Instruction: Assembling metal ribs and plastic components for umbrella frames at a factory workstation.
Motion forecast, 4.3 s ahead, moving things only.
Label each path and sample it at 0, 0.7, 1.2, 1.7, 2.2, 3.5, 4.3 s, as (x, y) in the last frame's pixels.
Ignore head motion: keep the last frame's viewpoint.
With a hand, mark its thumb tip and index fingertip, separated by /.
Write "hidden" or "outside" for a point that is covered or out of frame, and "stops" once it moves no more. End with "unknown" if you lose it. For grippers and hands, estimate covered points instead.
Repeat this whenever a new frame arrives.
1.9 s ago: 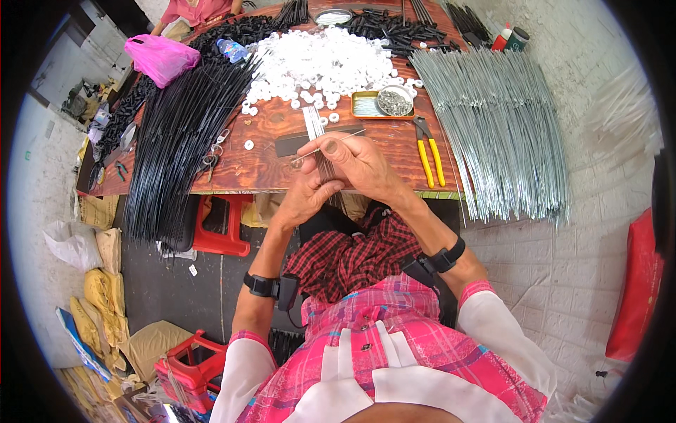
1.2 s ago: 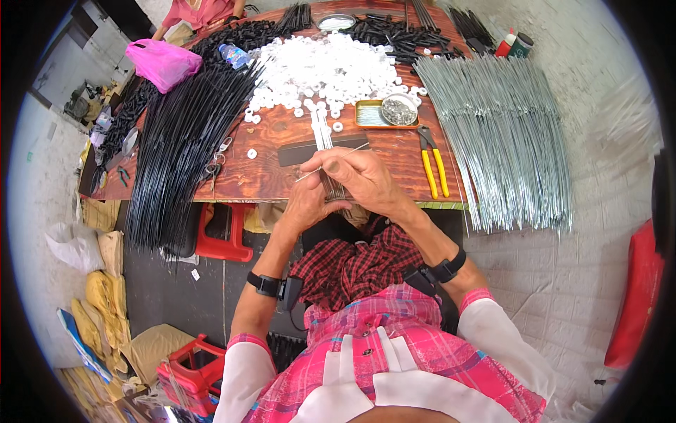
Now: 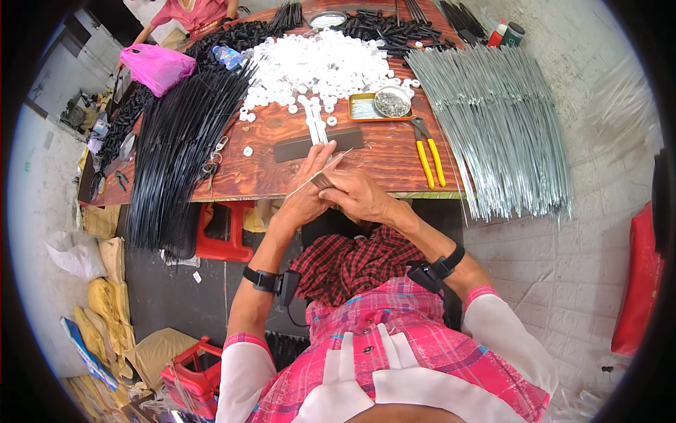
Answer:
bundle of thin metal umbrella ribs: (324, 182) (338, 196) (354, 203) (422, 181) (361, 212) (352, 201) (382, 169)
thin metal tie wire: (318, 174) (320, 134) (354, 150) (468, 55) (345, 109) (326, 102) (356, 72)
left hand: (340, 192)/(342, 157) (326, 177)/(336, 143) (326, 158)/(338, 142) (344, 195)/(354, 184) (371, 279)/(373, 277) (376, 269)/(382, 270) (319, 201)/(323, 202)
right hand: (324, 194)/(317, 187) (338, 202)/(332, 200) (350, 207)/(342, 210) (409, 198)/(391, 207) (356, 217)/(349, 223) (352, 200)/(343, 222) (380, 157)/(373, 176)

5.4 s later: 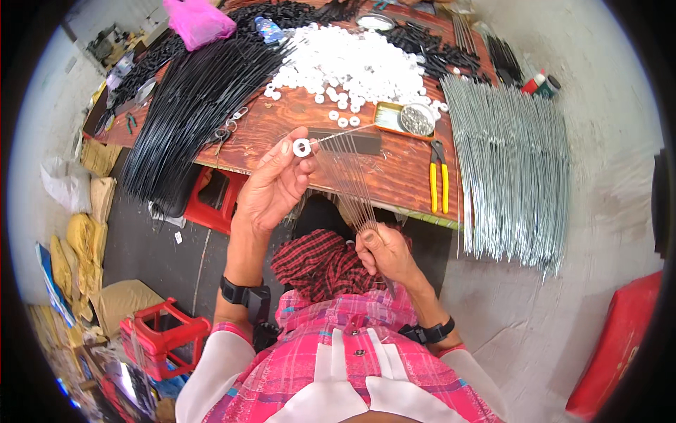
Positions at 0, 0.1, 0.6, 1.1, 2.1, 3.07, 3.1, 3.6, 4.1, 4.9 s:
bundle of thin metal umbrella ribs: (364, 217) (365, 220) (359, 222) (361, 225) (358, 228) (353, 230) (353, 230) (352, 230) (348, 230) (288, 181)
white plastic notch ring: (302, 147) (302, 147) (299, 149) (309, 152) (304, 156) (302, 161) (301, 161) (302, 161) (301, 161) (211, 87)
thin metal tie wire: (343, 133) (343, 133) (341, 144) (343, 145) (337, 150) (333, 153) (333, 152) (331, 151) (327, 150) (233, 71)
left hand: (284, 146)/(305, 131) (284, 146)/(305, 134) (279, 150)/(294, 134) (296, 150)/(308, 140) (293, 162)/(301, 142) (289, 168)/(299, 145) (289, 169)/(299, 145) (292, 168)/(303, 143) (304, 168)/(307, 146) (206, 105)/(210, 64)
right hand: (366, 232)/(359, 249) (368, 233)/(360, 251) (361, 237)/(354, 256) (364, 237)/(356, 255) (362, 237)/(354, 255) (358, 240)/(352, 259) (357, 240)/(353, 259) (356, 239)/(350, 257) (350, 240)/(344, 256) (295, 202)/(290, 221)

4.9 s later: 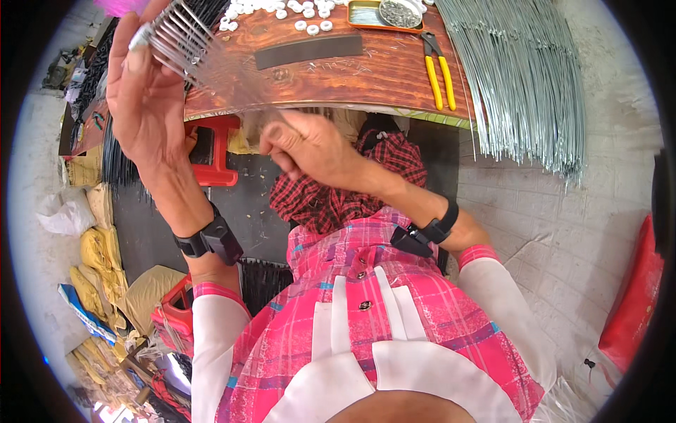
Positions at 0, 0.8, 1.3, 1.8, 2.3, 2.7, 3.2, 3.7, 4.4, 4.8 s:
bundle of thin metal umbrella ribs: (259, 106) (274, 135) (275, 136) (267, 139) (258, 148) (257, 160) (263, 151) (258, 146) (257, 144) (246, 156)
white plastic notch ring: (140, 37) (199, 74) (210, 68) (194, 83) (175, 88) (170, 111) (181, 96) (182, 95) (186, 93) (177, 114)
thin metal tie wire: (164, 13) (250, 53) (250, 50) (225, 68) (225, 70) (236, 87) (228, 75) (227, 73) (222, 72) (224, 84)
left hand: (132, 55)/(133, 17) (193, 84)/(190, 64) (200, 82)/(200, 57) (188, 100)/(187, 71) (173, 105)/(166, 73) (165, 139)/(161, 95) (176, 112)/(174, 81) (178, 112)/(177, 81) (180, 115)/(175, 89) (170, 125)/(171, 96)
right hand: (271, 127)/(273, 152) (278, 149)/(273, 172) (278, 146)/(269, 170) (271, 153)/(263, 175) (265, 161)/(252, 177) (263, 174)/(251, 196) (264, 170)/(249, 167) (252, 145)/(254, 157) (254, 146)/(251, 162) (243, 152)/(241, 166)

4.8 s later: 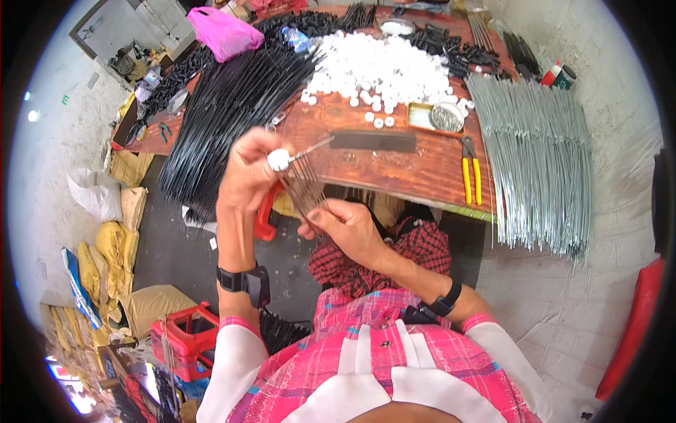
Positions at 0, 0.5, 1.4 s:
bundle of thin metal umbrella ribs: (315, 209) (308, 191) (313, 201)
white plastic notch ring: (279, 160) (271, 137) (262, 134)
thin metal tie wire: (311, 148) (296, 132) (285, 133)
left hand: (274, 166)/(274, 142) (267, 147)/(264, 118) (263, 144)/(261, 120)
right hand: (315, 205)/(307, 216) (307, 195)/(302, 204) (305, 186)/(313, 185)

